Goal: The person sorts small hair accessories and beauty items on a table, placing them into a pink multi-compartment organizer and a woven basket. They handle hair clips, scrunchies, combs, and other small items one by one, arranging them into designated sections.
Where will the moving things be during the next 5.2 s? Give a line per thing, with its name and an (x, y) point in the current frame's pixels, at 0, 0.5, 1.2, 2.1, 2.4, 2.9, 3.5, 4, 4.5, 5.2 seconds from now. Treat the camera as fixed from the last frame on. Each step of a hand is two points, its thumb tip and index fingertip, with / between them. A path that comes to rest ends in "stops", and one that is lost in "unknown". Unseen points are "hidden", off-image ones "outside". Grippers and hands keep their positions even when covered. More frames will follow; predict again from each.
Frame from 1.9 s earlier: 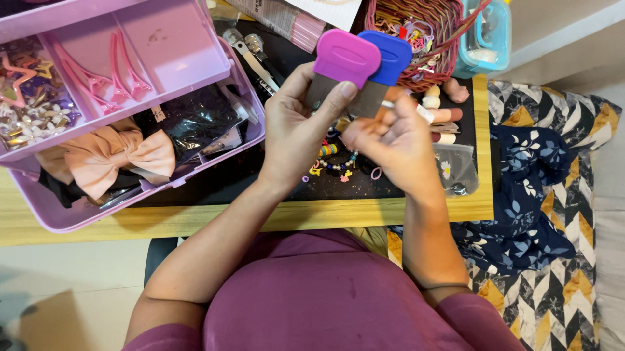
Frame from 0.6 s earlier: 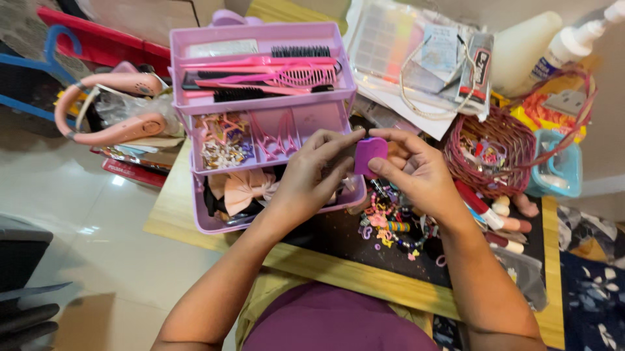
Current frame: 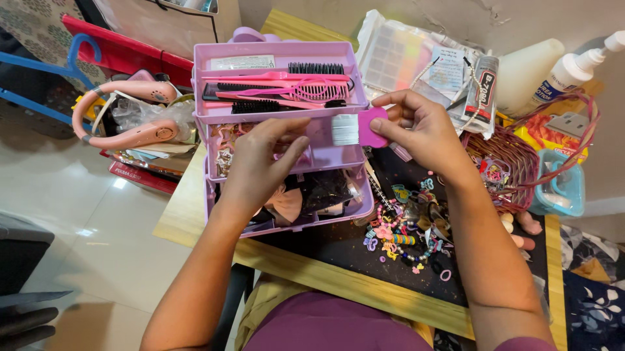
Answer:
pair of pink and blue lice combs: (360, 129) (351, 88) (330, 131) (341, 136) (336, 133) stops
left hand: (305, 142)/(304, 120) (312, 134)/(314, 115) (322, 152)/(323, 137) (352, 156)/(349, 126) (417, 194)/(422, 177) (449, 171)/(448, 155) (436, 170)/(438, 163) (437, 169)/(436, 155) (435, 177)/(433, 150) (363, 147)/(389, 143)
right hand: (374, 127)/(374, 105) (365, 77)/(365, 59) (337, 156)/(331, 143) (427, 210)/(424, 202) (527, 184)/(529, 182) (497, 197)/(518, 187) (495, 198)/(521, 191) (493, 204)/(518, 197) (503, 205)/(539, 197) (478, 209)/(529, 204)

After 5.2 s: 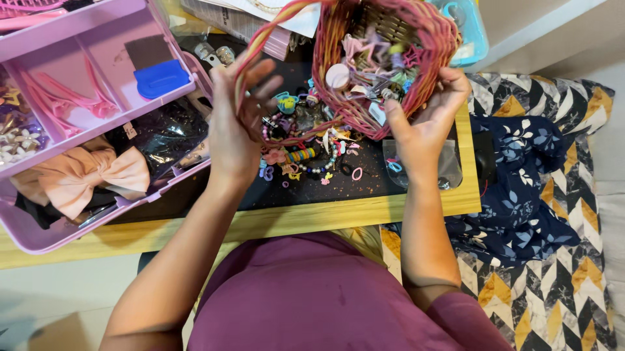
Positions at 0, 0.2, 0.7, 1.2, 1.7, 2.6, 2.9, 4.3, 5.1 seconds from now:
pink woven basket with handle: (383, 63) (379, 63) (353, 54) (348, 53) (359, 57) (388, 64) (386, 64) (392, 63) (389, 50)
bunch of small colorful hair accessories: (373, 74) (364, 78) (339, 91) (329, 93) (327, 97) (348, 106) hidden (335, 107) (323, 109)
left hand: (214, 73)/(256, 51) (228, 95)/(235, 64) (238, 129)/(241, 84) (316, 148)/(309, 100) (323, 150)/(311, 102) (331, 109)/(338, 83) (365, 92)/(392, 75) (312, 129)/(326, 117) (338, 100)/(353, 74)
right hand: (389, 101)/(441, 74) (380, 106)/(433, 78) (366, 107)/(405, 73) (365, 105)/(401, 67) (371, 123)/(413, 85) (412, 96)/(460, 60) (412, 100)/(462, 58) (419, 92)/(466, 55) (412, 106)/(461, 73)

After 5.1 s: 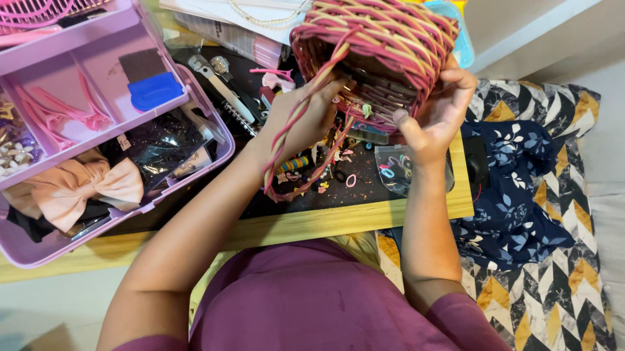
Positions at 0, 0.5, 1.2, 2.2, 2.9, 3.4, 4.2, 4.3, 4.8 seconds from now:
pink woven basket with handle: (373, 57) (360, 44) (328, 54) (333, 41) (332, 28) (331, 13) (331, 14) (329, 13) (330, 18)
left hand: (328, 106)/(341, 81) (250, 84)/(291, 95) (260, 114)/(272, 95) (256, 94)/(267, 72) (256, 96)/(263, 74) (248, 80)/(262, 54) (269, 76)/(286, 53) (269, 76)/(286, 54) (261, 69)/(279, 45)
right hand: (399, 109)/(444, 77) (392, 102)/(419, 73) (362, 103)/(413, 41) (383, 95)/(395, 77) (377, 63)/(384, 60) (387, 74)/(401, 44) (303, 46)/(311, 19) (304, 48)/(312, 19) (316, 88)/(313, 78)

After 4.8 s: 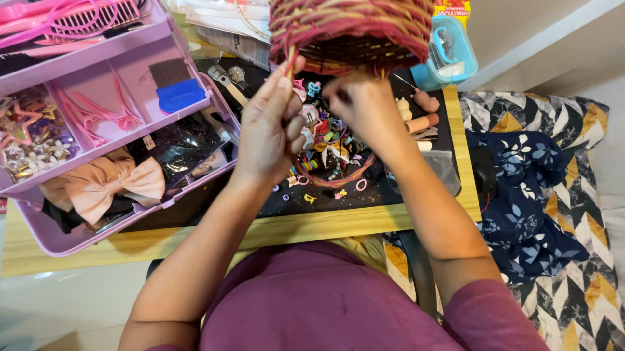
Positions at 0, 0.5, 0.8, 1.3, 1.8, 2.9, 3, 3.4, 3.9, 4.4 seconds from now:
pink woven basket with handle: (351, 32) (360, 46) (363, 59) (385, 70) (382, 78) (402, 75) (407, 76) (382, 82) (377, 85) (373, 87)
left hand: (283, 80)/(300, 57) (271, 93)/(291, 74) (275, 85)/(291, 74) (309, 94)/(330, 74) (342, 90)/(344, 90) (340, 109)/(341, 107) (326, 126)/(323, 124) (378, 114)/(373, 96) (371, 110)/(364, 107) (359, 101)/(363, 97)
right hand: (332, 97)/(329, 88) (419, 94)/(429, 73) (385, 130)/(406, 78) (399, 113)/(401, 82) (419, 117)/(408, 87) (422, 110)/(431, 79) (425, 110)/(433, 77) (404, 123)/(420, 85) (405, 127)/(418, 95) (400, 127)/(417, 93)

